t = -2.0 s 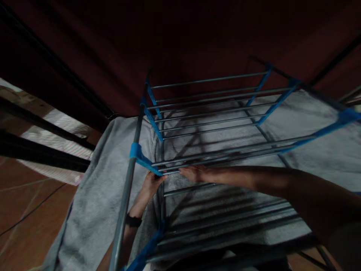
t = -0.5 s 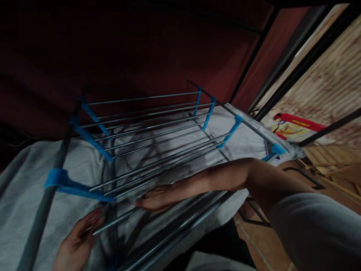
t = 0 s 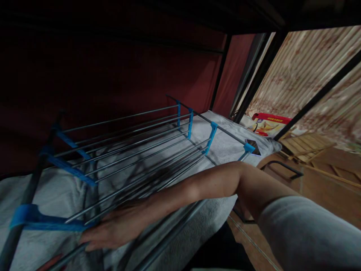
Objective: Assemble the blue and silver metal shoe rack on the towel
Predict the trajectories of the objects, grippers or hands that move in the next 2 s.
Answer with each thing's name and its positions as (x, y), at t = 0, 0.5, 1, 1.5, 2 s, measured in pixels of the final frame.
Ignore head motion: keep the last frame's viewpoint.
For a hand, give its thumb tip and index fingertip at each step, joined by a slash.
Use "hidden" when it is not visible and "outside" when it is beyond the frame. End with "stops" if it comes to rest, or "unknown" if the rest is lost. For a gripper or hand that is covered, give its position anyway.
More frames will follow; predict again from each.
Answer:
blue and silver metal shoe rack: (152, 173) (159, 174) (161, 173) (163, 170) (164, 170)
silver metal rod: (144, 211) (142, 187) (158, 168) (178, 153) (173, 152)
right hand: (83, 254)/(94, 252) (91, 218)/(103, 212) (87, 217)/(95, 210) (112, 188)/(116, 188) (104, 193)/(111, 188)

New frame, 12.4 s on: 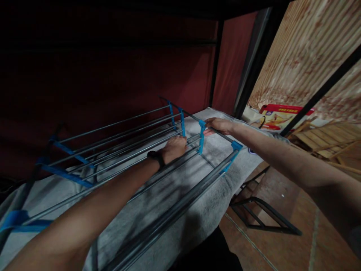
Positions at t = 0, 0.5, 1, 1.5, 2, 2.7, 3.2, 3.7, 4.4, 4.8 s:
blue and silver metal shoe rack: (144, 169) (144, 170) (145, 170) (144, 171) (143, 172) (144, 173) (144, 173) (141, 177) (143, 177) (144, 176)
left hand: (186, 146)/(186, 143) (193, 135)/(195, 135) (193, 133)/(196, 133) (192, 135)/(198, 132) (192, 135)/(197, 130) (192, 136)/(197, 132) (191, 136)/(196, 134) (195, 138)/(196, 134) (190, 138)/(193, 138) (190, 138)/(192, 136)
right hand: (205, 128)/(201, 126) (200, 127)/(201, 128) (199, 127)/(201, 129) stops

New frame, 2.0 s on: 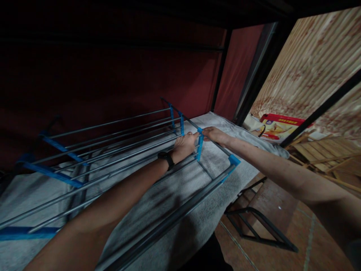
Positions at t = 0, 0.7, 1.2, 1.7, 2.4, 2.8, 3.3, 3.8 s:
left hand: (193, 140)/(199, 135) (193, 141)/(198, 137) (192, 141)/(197, 139) (196, 143)/(197, 139) (191, 143)/(193, 143) (191, 143)/(193, 141) (190, 143)/(193, 140) (188, 152)/(191, 139)

